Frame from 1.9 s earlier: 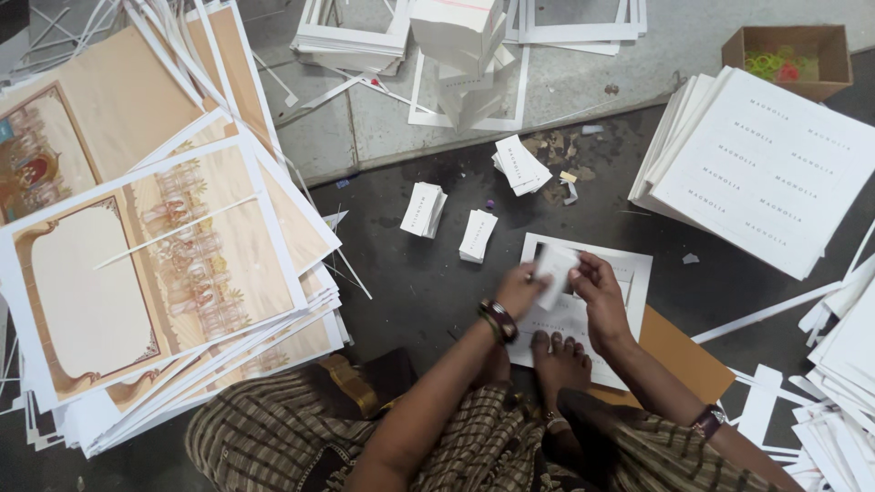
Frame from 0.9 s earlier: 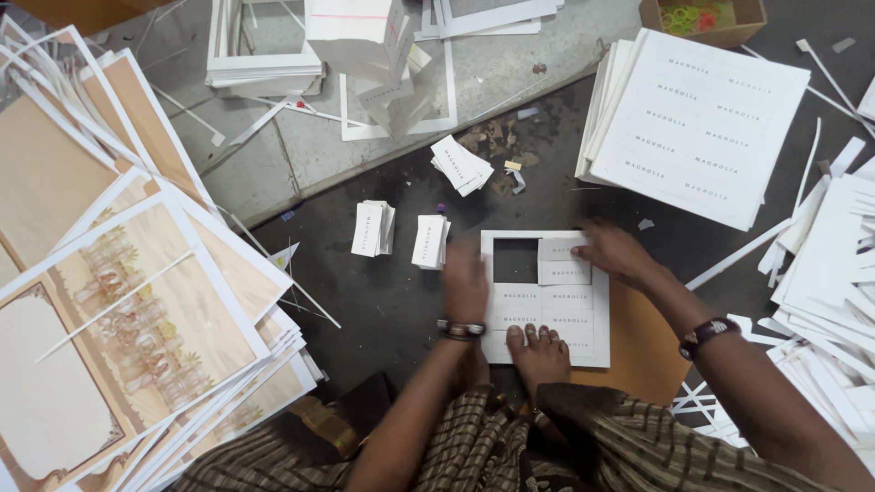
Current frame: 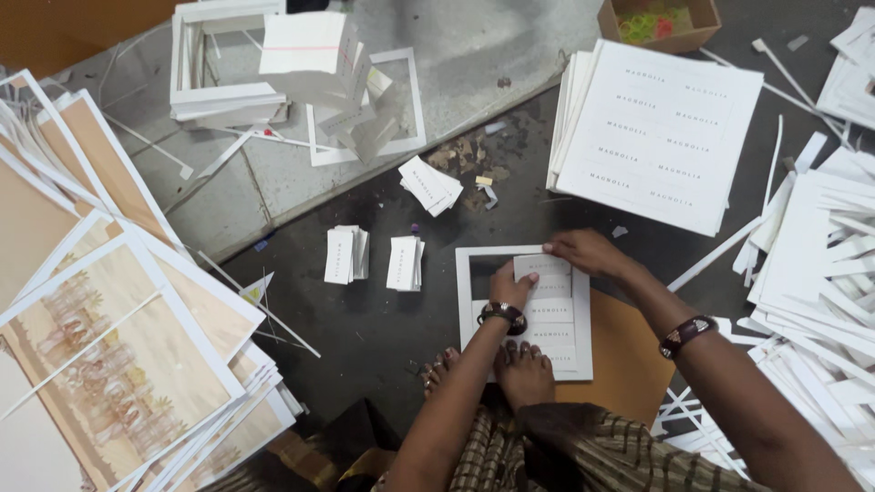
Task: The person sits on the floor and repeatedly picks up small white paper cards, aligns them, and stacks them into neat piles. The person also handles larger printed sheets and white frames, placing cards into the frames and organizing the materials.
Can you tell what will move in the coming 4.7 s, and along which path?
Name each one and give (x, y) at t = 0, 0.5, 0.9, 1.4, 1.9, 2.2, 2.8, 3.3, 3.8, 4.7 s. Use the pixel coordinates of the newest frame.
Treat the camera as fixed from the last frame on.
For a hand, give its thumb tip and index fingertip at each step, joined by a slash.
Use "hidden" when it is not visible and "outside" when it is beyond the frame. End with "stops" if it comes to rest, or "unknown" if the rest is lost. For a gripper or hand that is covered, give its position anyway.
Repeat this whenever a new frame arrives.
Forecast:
die-cut white sheet stack with cut-out window (paper frame): (524, 314) (525, 310) (525, 310) (525, 310) (525, 310) (525, 310) (525, 310) (525, 310) (525, 310) (543, 304)
small bundle of white cards: (543, 276) (517, 274) (515, 281) (522, 301) (519, 268) (507, 278) (439, 258) (420, 249) (417, 251) (407, 256)
left hand: (537, 272)/(529, 261) (504, 275)/(498, 260) (504, 292)/(486, 265) (497, 319)/(505, 289) (508, 278)/(497, 273) (489, 261)/(488, 254) (440, 242)/(416, 226) (420, 230)/(407, 221) (417, 233)/(393, 226) (490, 262)/(493, 270)
right hand: (542, 248)/(549, 250) (543, 228)/(543, 217) (523, 292)/(518, 277) (524, 315)/(526, 276) (526, 271)/(533, 264) (526, 260)/(515, 260) (503, 282)/(499, 255) (537, 294)/(537, 280) (516, 316)/(517, 287) (523, 325)/(518, 306)

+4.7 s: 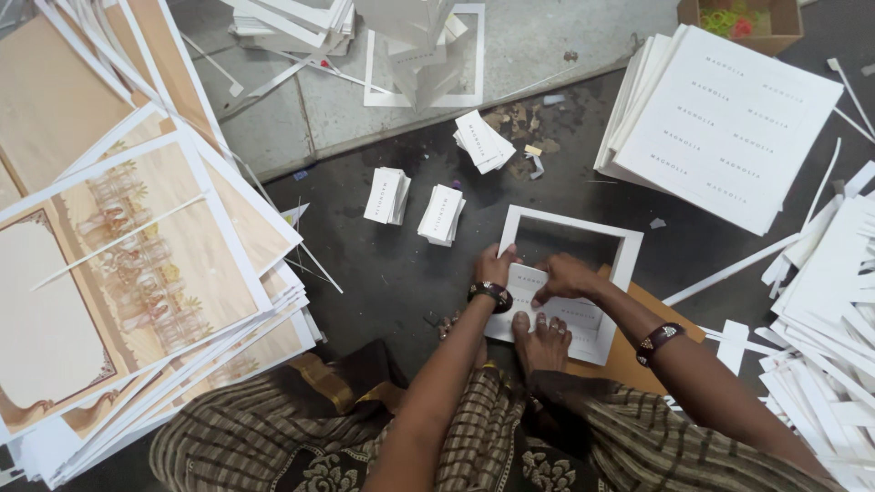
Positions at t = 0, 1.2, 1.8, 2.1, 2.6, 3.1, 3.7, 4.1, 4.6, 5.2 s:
die-cut white sheet stack with cut-out window (paper frame): (565, 284) (565, 271) (561, 264) stops
small bundle of white cards: (558, 292) (569, 234) (553, 248) (541, 253) (544, 252) (551, 257) (550, 266) (556, 268) (567, 262) (553, 240)
left hand: (516, 238)/(515, 248) (518, 230)/(518, 230) (542, 240)/(545, 232) (530, 242)/(531, 239) (536, 242)/(526, 247) (528, 242)/(530, 235) (524, 245)/(553, 252) (555, 253)/(558, 259) (568, 273)/(566, 266) (536, 246)/(539, 244)
right hand: (537, 305)/(534, 286) (562, 246)/(568, 231) (550, 234)/(549, 230) (550, 235)/(547, 234) (546, 244)/(565, 243) (574, 234)/(565, 240) (554, 254)/(554, 257) (561, 250)/(568, 225) (569, 249)/(576, 228) (567, 246)/(565, 219)

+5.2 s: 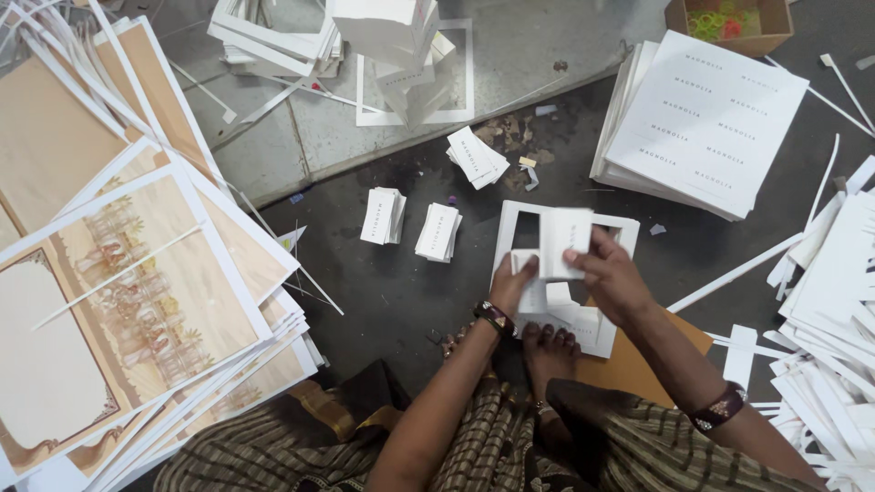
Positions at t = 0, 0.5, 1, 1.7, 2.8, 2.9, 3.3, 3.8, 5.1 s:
small bundle of white cards: (554, 250) (558, 265) (564, 257) (436, 316) (471, 306) (443, 299) (392, 276) (381, 282) (381, 282)
small bundle of white cards: hidden hidden hidden (547, 322) hidden hidden (549, 311) (549, 309) (546, 303)
left hand: (536, 256)/(540, 253) (533, 237)/(545, 235) (555, 283)/(539, 225) (436, 317)/(429, 295) (470, 307)/(465, 289) (444, 297)/(440, 284) (392, 277)/(389, 273) (433, 301)/(433, 298) (513, 284)/(502, 272)
right hand: (567, 256)/(564, 228) (553, 283)/(555, 254) (563, 286)/(575, 225) (559, 316)/(553, 284) (498, 309)/(495, 291) (510, 300)/(507, 286) (536, 316)/(539, 296) (535, 308)/(541, 289) (562, 313)/(564, 297)

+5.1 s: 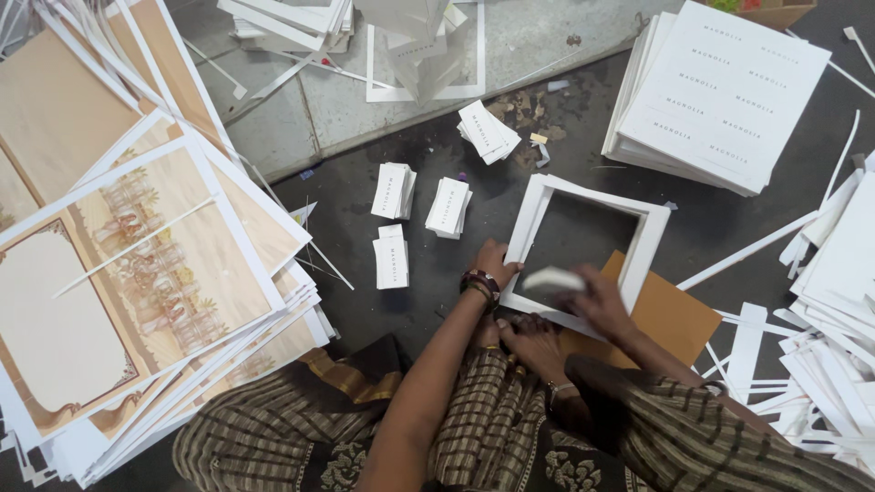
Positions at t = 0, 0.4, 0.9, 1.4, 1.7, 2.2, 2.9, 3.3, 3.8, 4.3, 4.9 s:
die-cut white sheet stack with cut-out window (paper frame): (585, 257) (581, 254) (581, 254) (581, 260) (587, 263) (731, 228) hidden hidden hidden hidden hidden
small bundle of white cards: (554, 283) (563, 277) (549, 274) (526, 286) (528, 291) (436, 293) (400, 248) (396, 248) (386, 254) stops
thick stack of white Magnolia printed sheets: (725, 97) (725, 97) (725, 97) (725, 97) (725, 97) (725, 97) (725, 97) (725, 97) (725, 97) (725, 97) (717, 116)
left hand: (522, 265)/(510, 253) (543, 251)/(536, 235) (540, 248)/(541, 243) (531, 265)/(526, 258) (534, 270)/(529, 261) (444, 281)/(423, 258) (410, 227)/(393, 217) (408, 219)/(386, 212) (397, 197)/(379, 190) (494, 261)/(491, 253) (624, 152)/(607, 146)
right hand: (570, 293)/(572, 277) (556, 274)/(553, 258) (552, 246)/(553, 240) (600, 218)/(607, 192) (605, 217)/(616, 208) (516, 327)/(506, 306) (529, 329)/(515, 304) (529, 317)/(510, 288) (569, 151)/(557, 139) (751, 133)/(778, 114) (770, 140)/(769, 143)

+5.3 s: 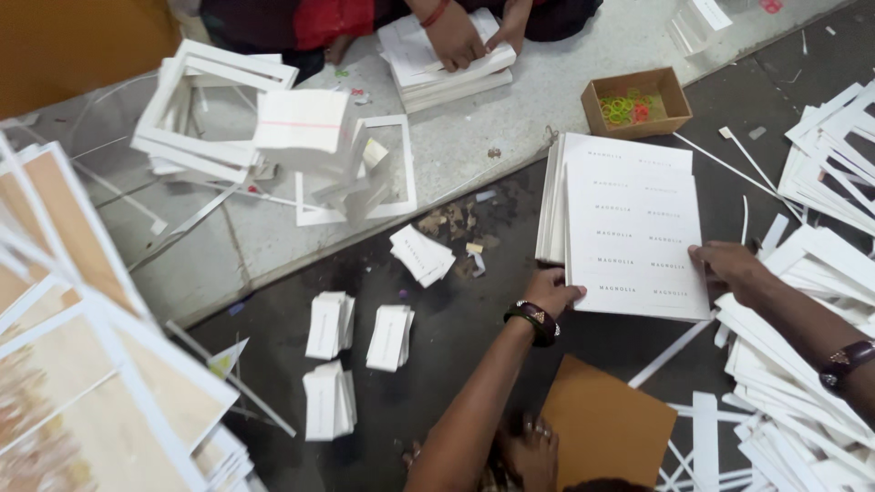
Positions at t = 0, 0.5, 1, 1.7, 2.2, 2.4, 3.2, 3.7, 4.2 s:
thick stack of white Magnolia printed sheets: (636, 235) (604, 306) (545, 327) (538, 340) (533, 339) (522, 345) (508, 387) (510, 394) (509, 399)
left hand: (586, 288)/(580, 286) (546, 299)/(550, 286) (498, 301)/(493, 274) (478, 305)/(458, 272) (472, 310)/(469, 292) (467, 306)/(463, 284) (469, 347)/(464, 333) (473, 351)/(475, 327) (473, 354)/(480, 329)
right hand: (684, 243)/(682, 254) (651, 296)/(638, 297) (587, 316)/(584, 288) (563, 305)/(556, 283) (559, 306)/(549, 288) (558, 308)/(547, 295) (484, 305)/(493, 287) (485, 312)/(489, 313) (487, 317)/(494, 318)

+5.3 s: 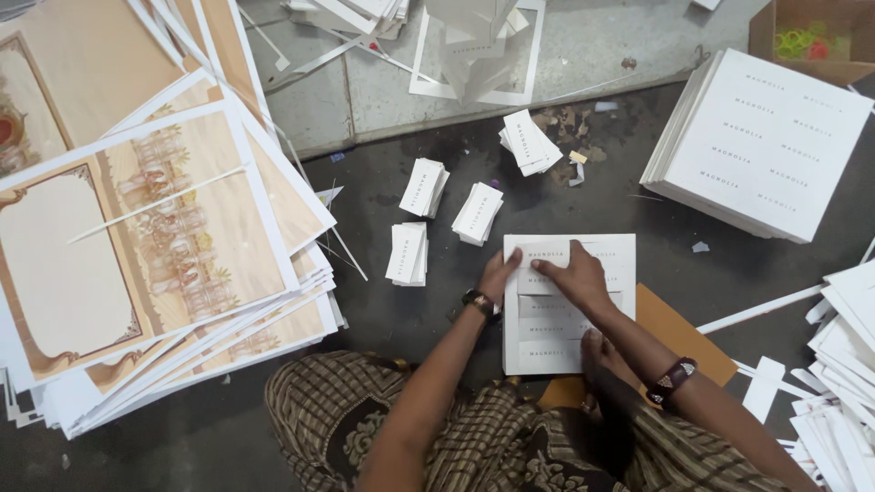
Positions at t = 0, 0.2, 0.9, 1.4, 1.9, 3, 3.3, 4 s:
small bundle of white cards: (547, 271) (543, 266) (543, 254) (532, 256) (538, 258) (555, 247) (523, 268) (520, 254)
left hand: (526, 247)/(530, 244) (534, 289)/(523, 260) (536, 290)/(523, 256) (537, 294)/(522, 256) (539, 289)/(528, 260) (542, 248)/(534, 237) (517, 268)/(504, 257) (515, 257)/(501, 251)
right hand: (536, 263)/(557, 256) (532, 260)/(557, 252) (536, 248)/(539, 247) (524, 250)/(543, 236) (543, 255)/(559, 234) (571, 258)/(569, 242) (527, 280)/(527, 254) (536, 263)/(548, 232)

